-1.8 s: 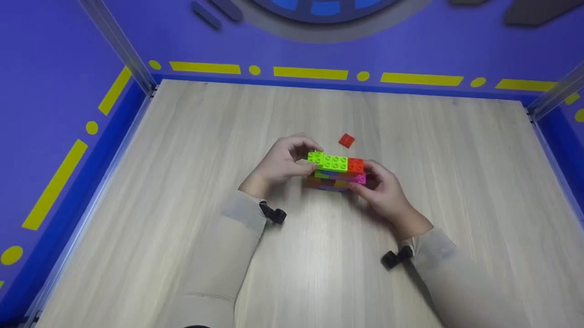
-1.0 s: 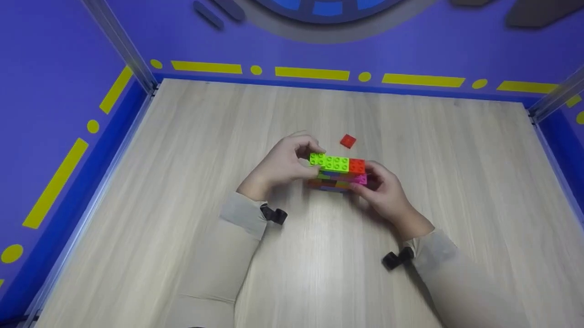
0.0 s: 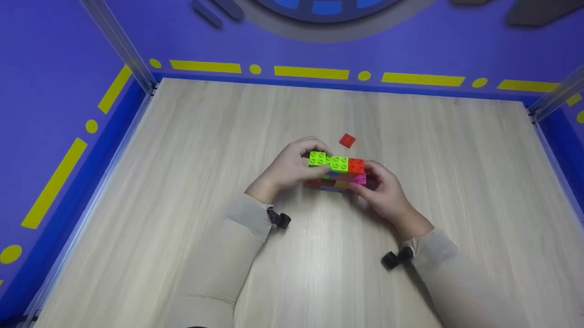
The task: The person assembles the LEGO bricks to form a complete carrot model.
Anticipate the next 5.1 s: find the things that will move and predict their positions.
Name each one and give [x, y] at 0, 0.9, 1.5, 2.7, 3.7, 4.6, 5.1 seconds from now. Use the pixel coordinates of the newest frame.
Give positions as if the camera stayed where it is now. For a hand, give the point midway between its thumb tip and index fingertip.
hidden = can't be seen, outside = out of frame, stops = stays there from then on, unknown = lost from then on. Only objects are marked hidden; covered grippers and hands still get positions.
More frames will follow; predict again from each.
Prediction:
small red square brick: [347, 140] [347, 140] [347, 140] [357, 152] [376, 144] [367, 163] [365, 164]
left hand: [334, 166] [337, 178] stops
right hand: [353, 179] [364, 168] [371, 146] [361, 161] [374, 147] [367, 168] [365, 169]

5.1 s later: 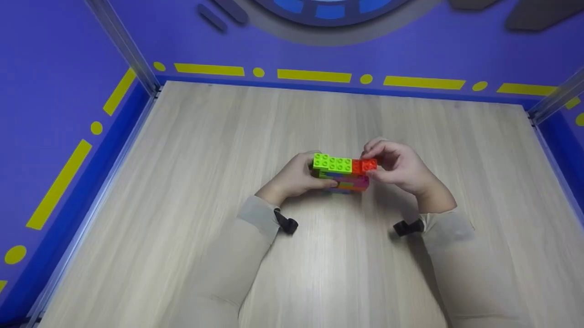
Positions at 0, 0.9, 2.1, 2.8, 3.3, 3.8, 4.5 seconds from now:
multicolored LEGO carrot model: [342, 175] [342, 174] [341, 175] [342, 168] [346, 151] [347, 141] [345, 141]
small red square brick: [369, 165] [368, 164] [369, 164] [368, 155] [372, 131] [371, 117] [368, 119]
small lime green square brick: [321, 161] [321, 161] [321, 160] [322, 151] [326, 127] [328, 115] [327, 115]
left hand: [341, 179] [341, 179] [320, 178] [319, 172] [321, 157] [323, 147] [323, 149]
right hand: [369, 170] [367, 170] [366, 180] [366, 175] [372, 161] [375, 151] [373, 153]

